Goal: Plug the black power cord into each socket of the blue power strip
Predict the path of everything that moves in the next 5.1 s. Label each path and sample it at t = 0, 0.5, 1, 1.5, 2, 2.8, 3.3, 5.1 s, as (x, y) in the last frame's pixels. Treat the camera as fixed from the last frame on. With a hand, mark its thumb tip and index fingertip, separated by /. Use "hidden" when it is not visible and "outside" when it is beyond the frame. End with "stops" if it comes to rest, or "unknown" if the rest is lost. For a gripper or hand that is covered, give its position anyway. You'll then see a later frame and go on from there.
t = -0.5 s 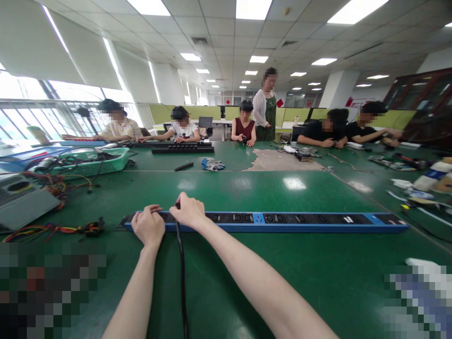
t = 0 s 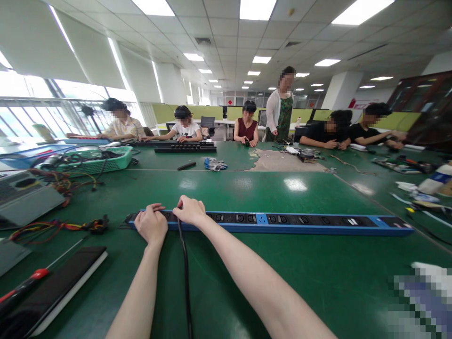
black power cord: (186, 266) (180, 267) (173, 267) (169, 270) (165, 270) (178, 269) (165, 269) (172, 269)
right hand: (175, 210)/(180, 208) (173, 209)/(180, 206) (169, 208)/(178, 203) (170, 206)/(178, 204) (166, 208)/(173, 205) (168, 209)/(175, 206) (169, 207)/(175, 205) (166, 203)/(177, 206)

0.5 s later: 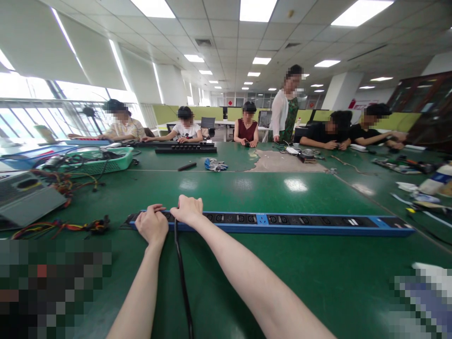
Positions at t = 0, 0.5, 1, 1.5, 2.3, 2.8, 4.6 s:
black power cord: (181, 267) (173, 268) (170, 270) (166, 270) (179, 269) (166, 270) (173, 269)

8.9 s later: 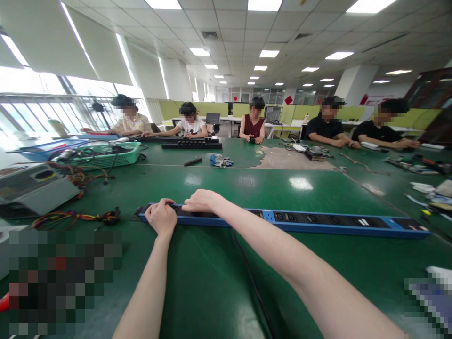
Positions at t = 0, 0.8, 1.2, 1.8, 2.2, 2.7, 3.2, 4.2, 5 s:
black power cord: (244, 260) (252, 261) (253, 260) (252, 260) (253, 260) (254, 259) (253, 259) (254, 262) (237, 271)
left hand: (167, 205)/(174, 202) (168, 206)/(174, 203) (173, 205)/(178, 201) (195, 206)/(197, 205) (195, 206)/(197, 204) (196, 205)/(197, 204) (194, 205)/(197, 204) (197, 205)/(201, 205) (230, 211)/(234, 209)
right hand: (191, 208)/(191, 209) (201, 208)/(200, 209) (203, 211)/(202, 211) (202, 209)/(203, 210) (202, 209)/(202, 211) (203, 208)/(202, 209) (204, 207)/(203, 207) (246, 201)/(249, 201) (237, 210)/(239, 208)

